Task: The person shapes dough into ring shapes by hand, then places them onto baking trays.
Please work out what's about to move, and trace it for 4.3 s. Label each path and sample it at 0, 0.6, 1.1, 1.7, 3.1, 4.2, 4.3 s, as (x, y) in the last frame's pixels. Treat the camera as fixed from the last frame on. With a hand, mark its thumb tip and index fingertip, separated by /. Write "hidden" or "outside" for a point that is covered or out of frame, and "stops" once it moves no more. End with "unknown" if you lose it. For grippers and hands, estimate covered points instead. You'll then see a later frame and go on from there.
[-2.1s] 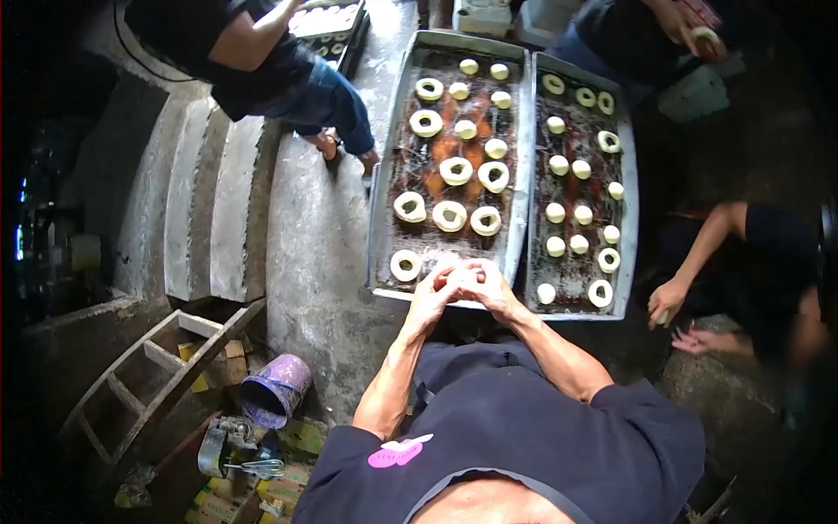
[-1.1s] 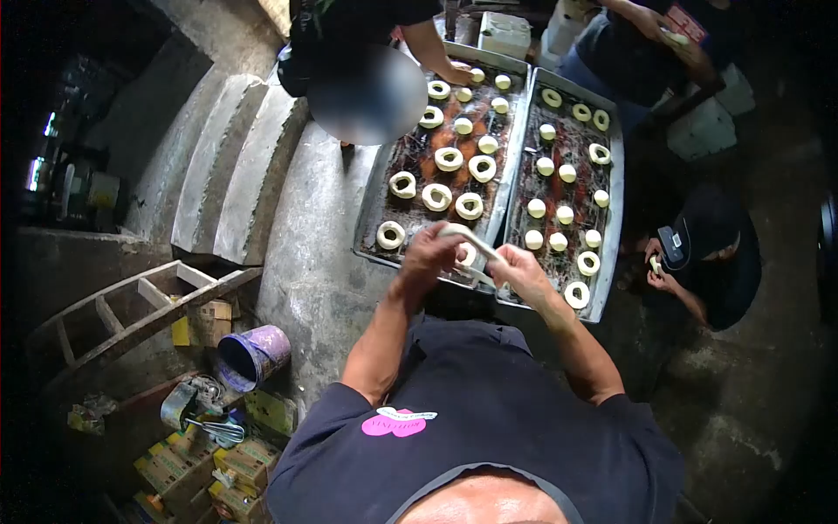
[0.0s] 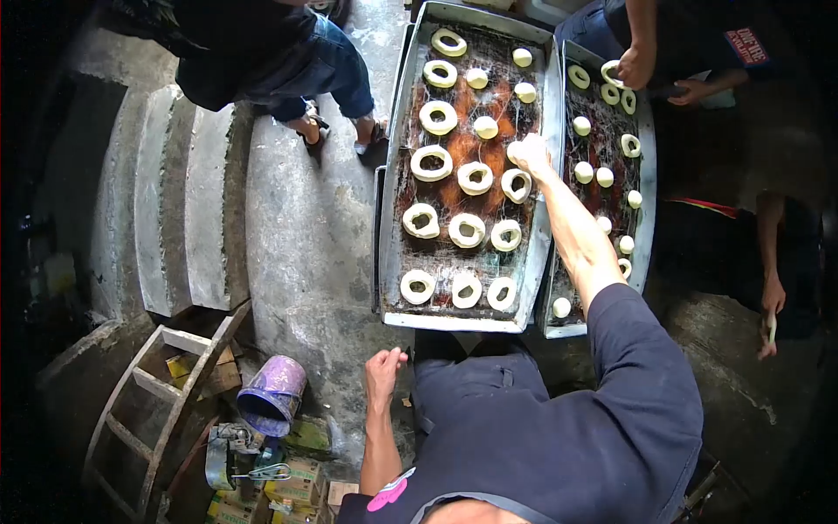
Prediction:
pale dough piece: (519, 152) (553, 304) (583, 345) (551, 360) (526, 136) stops
pale dough piece: (486, 127) (486, 127) (486, 127) (486, 127) (451, 223) (557, 353) (557, 345)
left hand: (397, 350)/(401, 360) (561, 319)/(548, 289) (613, 390)/(605, 357) (560, 390)/(567, 385) (414, 300)/(417, 290) (581, 390)/(583, 381) (580, 389)/(579, 385)
right hand: (516, 148)/(522, 143) (571, 328)/(568, 300) (601, 356)/(603, 346) (590, 395)/(582, 389) (455, 221)/(461, 209) (598, 398)/(592, 392) (596, 369)/(585, 371)

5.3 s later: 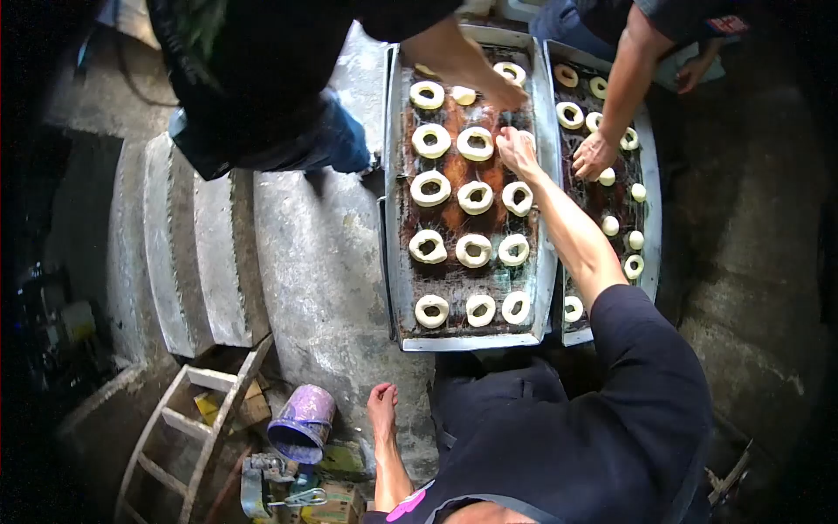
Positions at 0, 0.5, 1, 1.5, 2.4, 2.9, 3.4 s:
pale dough piece: (463, 94) (463, 94) (448, 177) (569, 338) (521, 316) (515, 128) (481, 106)
left hand: (391, 387)/(390, 385) (384, 353)/(389, 360) (398, 327)/(397, 324) (569, 355)/(563, 328) (498, 341)/(483, 318) (373, 379)/(381, 381) (403, 373)/(407, 382)
right hand: (499, 135)/(503, 131) (493, 107)/(494, 104) (447, 183)/(455, 161) (580, 343)/(575, 311) (547, 320)/(550, 313) (513, 119)/(512, 131) (474, 175)/(468, 163)

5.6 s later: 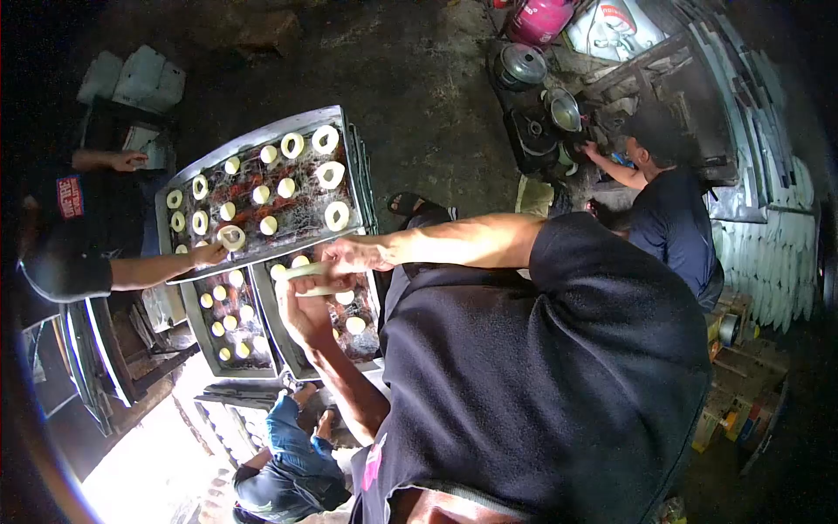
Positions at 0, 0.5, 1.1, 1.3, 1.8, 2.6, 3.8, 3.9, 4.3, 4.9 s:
pale dough piece: (309, 278) (331, 254) (301, 223) stops
pale dough piece: (285, 187) (285, 187) (285, 187) (281, 191) (294, 212) (316, 258) (283, 188) (285, 192) (292, 186) (292, 186)
pale dough piece: (268, 155) (268, 155) (268, 155) (268, 155) (268, 155) (268, 155) (268, 155) (268, 155) (268, 156) (298, 217)
left hand: (299, 281)/(302, 267) (317, 283)/(316, 274) (392, 352)/(392, 351) (372, 315)/(370, 314) (286, 214)/(281, 219) (308, 251)/(295, 243) (356, 295)/(355, 294) (372, 311)/(372, 311) (380, 268)/(381, 271) (287, 226)/(284, 227)
right hand: (330, 270)/(324, 269) (310, 247)/(315, 249) (290, 204)/(297, 201) (274, 187)/(282, 181) (283, 203)/(282, 210) (335, 248)/(323, 247) (267, 188)/(282, 191) (269, 180)/(281, 186) (265, 155)/(264, 149) (281, 216)/(281, 220)

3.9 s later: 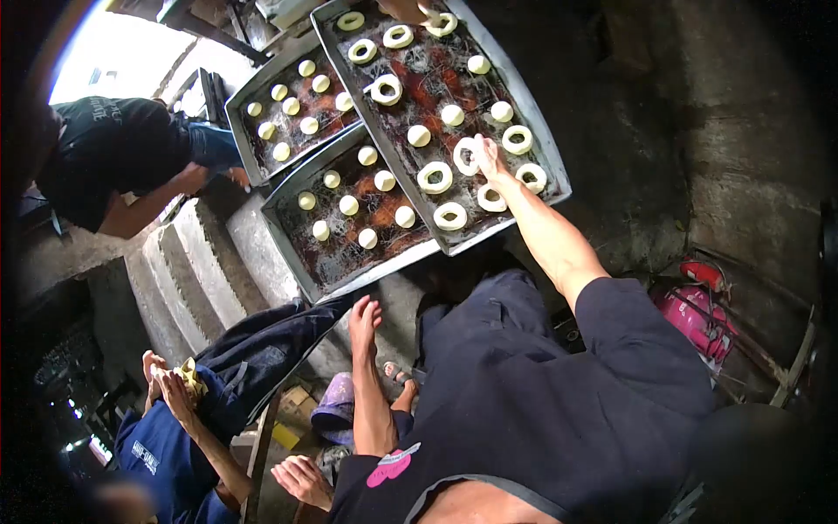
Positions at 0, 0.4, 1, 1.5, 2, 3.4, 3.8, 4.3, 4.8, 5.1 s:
pale dough piece: (501, 111) (501, 112) (450, 214) (422, 243) (464, 239) (492, 101) stops
pale dough piece: (452, 115) (452, 115) (452, 115) (452, 115) (452, 115) (430, 183) (452, 241) (397, 270) (464, 252) (449, 166)
left hand: (370, 302)/(369, 296) (417, 303)/(413, 297) (441, 222)/(435, 204) (407, 287)/(405, 243) (423, 253)/(423, 250) (419, 194)/(416, 184) (450, 265)/(444, 227) (380, 309)/(389, 297) (431, 260)/(443, 256) (427, 209)/(421, 196)
right hand: (478, 134)/(473, 149) (505, 115)/(511, 109) (450, 211)/(444, 204) (433, 262)/(422, 248) (475, 254)/(470, 258) (434, 170)/(437, 165) (451, 243)/(449, 215) (421, 277)/(417, 268) (466, 241)/(465, 246) (440, 150)/(452, 160)

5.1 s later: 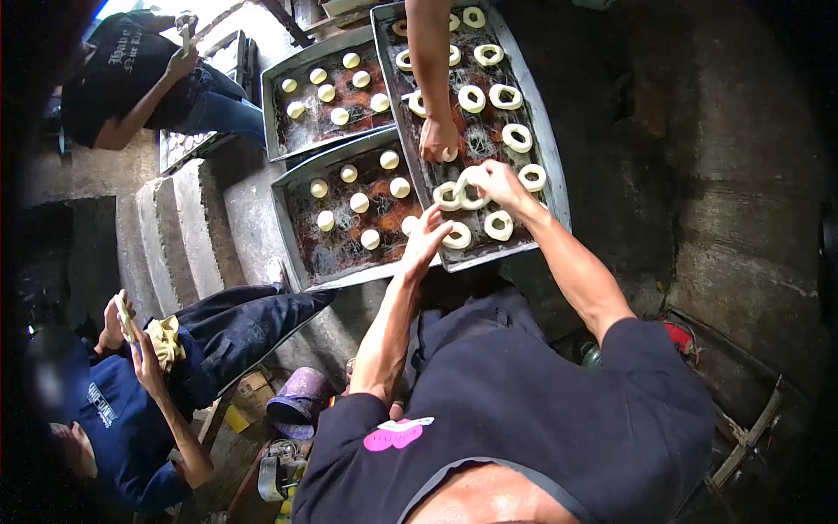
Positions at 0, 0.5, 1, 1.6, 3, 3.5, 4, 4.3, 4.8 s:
pale dough piece: (471, 189) (479, 139) (480, 137) (480, 137) (480, 137) (480, 137) (480, 137) hidden hidden
pale dough piece: (410, 225) (410, 225) (413, 234) (407, 272) (403, 250) (408, 239) stops
pale dough piece: hidden hidden hidden hidden hidden hidden (525, 193) (530, 191) (527, 235)
left hand: (446, 223)/(441, 209) (399, 288)/(397, 284) (412, 232)/(404, 230) (408, 286)/(400, 254) (383, 308)/(378, 297) (354, 273)/(353, 268) (381, 333)/(384, 336) (414, 335)/(416, 333) (531, 237)/(517, 218)
right hand: (471, 172)/(479, 183) (496, 125)/(491, 135) (478, 247)/(478, 238) (404, 266)/(402, 239) (396, 250)/(408, 253) (391, 288)/(391, 270) (523, 239)/(525, 234) (532, 191)/(539, 189) (529, 239)/(526, 220)

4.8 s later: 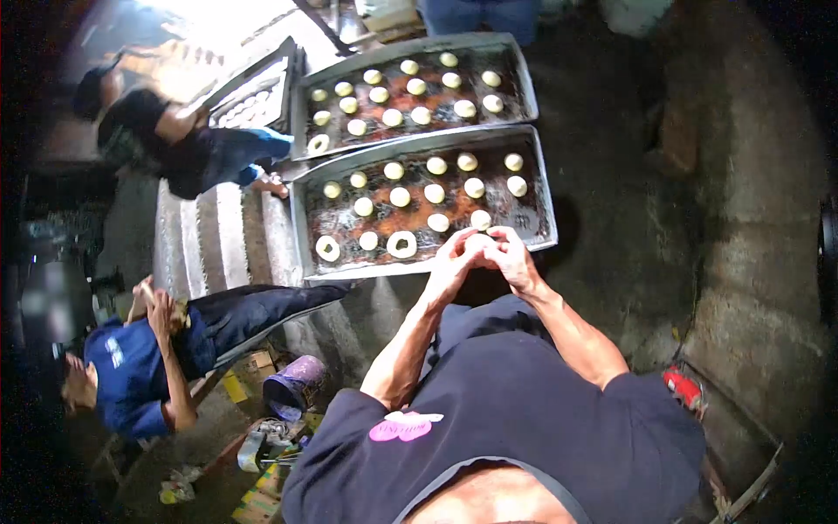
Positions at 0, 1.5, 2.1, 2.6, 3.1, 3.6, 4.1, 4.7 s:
pale dough piece: (479, 245) (525, 232) (526, 223) stops
pale dough piece: (517, 186) (517, 186) (517, 186) (462, 251) (454, 251) (421, 259) (489, 245) (520, 191)
left hand: (480, 247)/(475, 229) (467, 276)/(464, 265) (433, 335)/(431, 331) (448, 262)/(447, 254) (439, 277)/(439, 245) (388, 263)/(398, 261) (458, 252)/(460, 242) (414, 345)/(413, 342)
right hand: (485, 250)/(487, 233) (520, 226)/(522, 239) (526, 196)/(532, 188) (465, 234)/(464, 234) (441, 257)/(446, 236) (429, 269)/(430, 255) (494, 232)/(496, 239) (526, 179)/(531, 179)

